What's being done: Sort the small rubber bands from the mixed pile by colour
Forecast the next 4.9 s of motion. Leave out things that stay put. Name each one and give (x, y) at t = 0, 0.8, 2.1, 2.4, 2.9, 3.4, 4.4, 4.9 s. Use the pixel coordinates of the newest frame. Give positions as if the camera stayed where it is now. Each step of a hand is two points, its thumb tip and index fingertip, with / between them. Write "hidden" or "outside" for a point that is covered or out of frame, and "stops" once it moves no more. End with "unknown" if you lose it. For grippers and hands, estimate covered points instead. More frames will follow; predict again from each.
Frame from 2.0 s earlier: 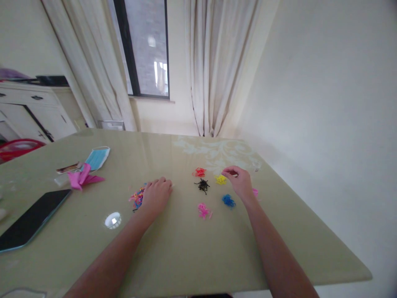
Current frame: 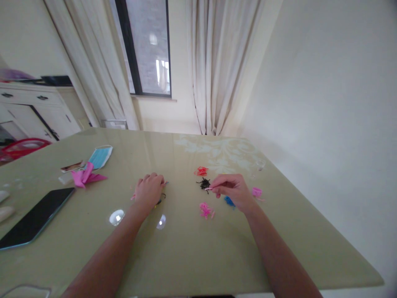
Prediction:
pink rubber band: (208, 189) (206, 200) hidden hidden hidden hidden hidden hidden
yellow rubber band: hidden hidden (198, 188) (217, 181) (216, 174) hidden hidden hidden
black rubber band: hidden hidden hidden hidden hidden hidden (195, 185) (204, 181)
left hand: (162, 183)/(162, 186) (183, 179)/(183, 179) (195, 187)/(196, 188) (214, 180)/(213, 183) (213, 173)/(212, 176) (165, 184)/(166, 187) (194, 185)/(193, 185) (202, 184)/(207, 186)
right hand: (211, 190)/(212, 188) (205, 197)/(204, 200) (212, 177)/(213, 182) (235, 164)/(234, 173) (234, 165)/(233, 175) (222, 169)/(223, 180) (210, 177)/(214, 189) (216, 172)/(218, 183)

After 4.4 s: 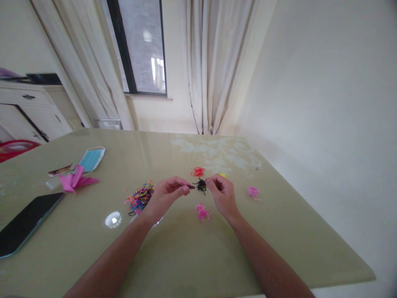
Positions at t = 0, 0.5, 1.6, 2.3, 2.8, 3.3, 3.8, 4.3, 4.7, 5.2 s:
black rubber band: (191, 187) (201, 182) hidden hidden hidden hidden hidden hidden hidden hidden
blue rubber band: hidden hidden (189, 183) (193, 185) (196, 186) (197, 188) (199, 186) (227, 195) hidden hidden
red rubber band: hidden hidden hidden hidden hidden hidden hidden hidden (168, 184) (194, 186)
left hand: (189, 187)/(189, 187) (198, 185)/(204, 187) (188, 182)/(188, 182) (192, 185)/(191, 185) (195, 188)/(195, 184) (197, 190)/(196, 187) (189, 181)/(190, 182) (164, 188)/(164, 184) (164, 183)/(166, 185) (191, 187)/(192, 188)
right hand: (206, 178)/(210, 190) (212, 173)/(215, 184) (191, 191)/(191, 185) (197, 189)/(196, 191) (198, 190)/(197, 195) (200, 185)/(198, 194) (201, 186)/(201, 191) (228, 193)/(230, 196) (228, 192)/(231, 194) (195, 193)/(195, 188)

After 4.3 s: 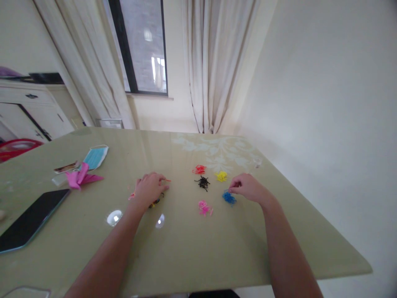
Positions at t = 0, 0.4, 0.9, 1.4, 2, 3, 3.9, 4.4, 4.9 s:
red rubber band: hidden (170, 182) (196, 183) (199, 186) (201, 184) (203, 172) hidden hidden hidden
pink rubber band: hidden hidden hidden hidden hidden hidden (189, 183) (188, 179) (198, 184)
left hand: (166, 185)/(166, 181) (167, 180)/(168, 182) (193, 184)/(194, 185) (196, 189)/(199, 185) (188, 177)/(191, 175) (167, 177)/(168, 179) (188, 179)/(187, 182) (189, 179)/(187, 179) (195, 183)/(194, 186)
right hand: (229, 190)/(231, 194) (229, 189)/(231, 192) (197, 189)/(197, 185) (202, 186)/(201, 188) (204, 183)/(202, 187) (204, 173)/(204, 178) (195, 184)/(195, 188) (192, 185)/(191, 180) (201, 183)/(199, 188)

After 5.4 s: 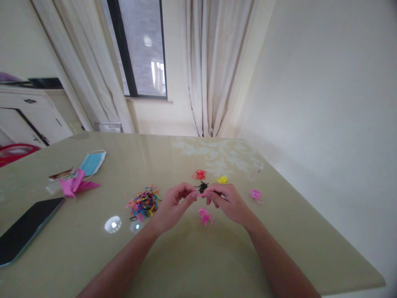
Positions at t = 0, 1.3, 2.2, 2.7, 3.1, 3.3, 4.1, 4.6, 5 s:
yellow rubber band: hidden hidden (197, 191) (200, 195) (202, 196) (201, 197) (224, 178) hidden hidden
left hand: (197, 193)/(197, 198) (181, 188)/(184, 191) (195, 191)/(197, 190) (196, 195)/(198, 194) (197, 198)/(199, 196) (197, 197)/(198, 197) (156, 188)/(152, 189) (158, 183)/(159, 186) (163, 180)/(165, 181)
right hand: (205, 192)/(202, 200) (217, 285)/(214, 278) (199, 192)/(197, 192) (203, 196)/(200, 194) (205, 197)/(202, 194) (205, 198)/(202, 195) (227, 174)/(226, 176) (223, 176)/(223, 177) (211, 183)/(210, 185)

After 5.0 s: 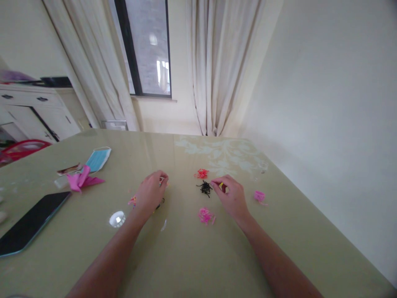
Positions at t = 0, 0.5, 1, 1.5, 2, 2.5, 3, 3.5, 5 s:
blue rubber band: hidden hidden hidden hidden (200, 194) (201, 192) (202, 192) (216, 179) hidden
left hand: (166, 178)/(167, 179) (170, 182)/(174, 181) (161, 183)/(165, 181) (180, 183)/(181, 185) (200, 196)/(198, 193) (200, 195)/(201, 191) (200, 194)/(201, 193) (177, 186)/(180, 184) (199, 193)/(199, 192)
right hand: (213, 182)/(212, 184) (203, 191)/(201, 193) (203, 191)/(201, 194) (201, 191)/(201, 193) (201, 193)/(200, 195) (203, 193)/(203, 197) (204, 192)/(202, 193) (219, 182)/(219, 183) (201, 197)/(201, 197)

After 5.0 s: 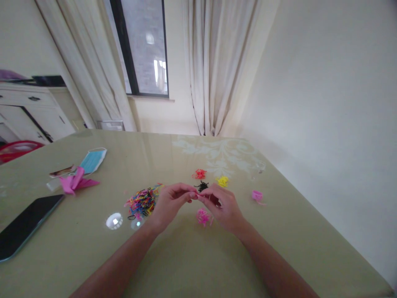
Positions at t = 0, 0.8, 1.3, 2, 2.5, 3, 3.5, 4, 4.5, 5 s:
pink rubber band: hidden hidden hidden hidden hidden (176, 177) (200, 194) (199, 195) (201, 198) (201, 204)
left hand: (197, 194)/(196, 193) (196, 192)/(197, 194) (199, 199)/(199, 204) (163, 186)/(166, 186) (165, 180)/(166, 182) (174, 178)/(177, 179) (198, 197)/(199, 195) (197, 194)/(198, 195) (197, 195)/(198, 200) (197, 200)/(196, 206)
right hand: (199, 198)/(198, 198) (202, 194)/(201, 200) (202, 198)/(203, 204) (208, 191)/(209, 198) (209, 190)/(208, 198) (206, 191)/(205, 196) (201, 195)/(198, 197) (202, 196)/(200, 198) (206, 196)/(203, 205) (208, 192)/(204, 204)

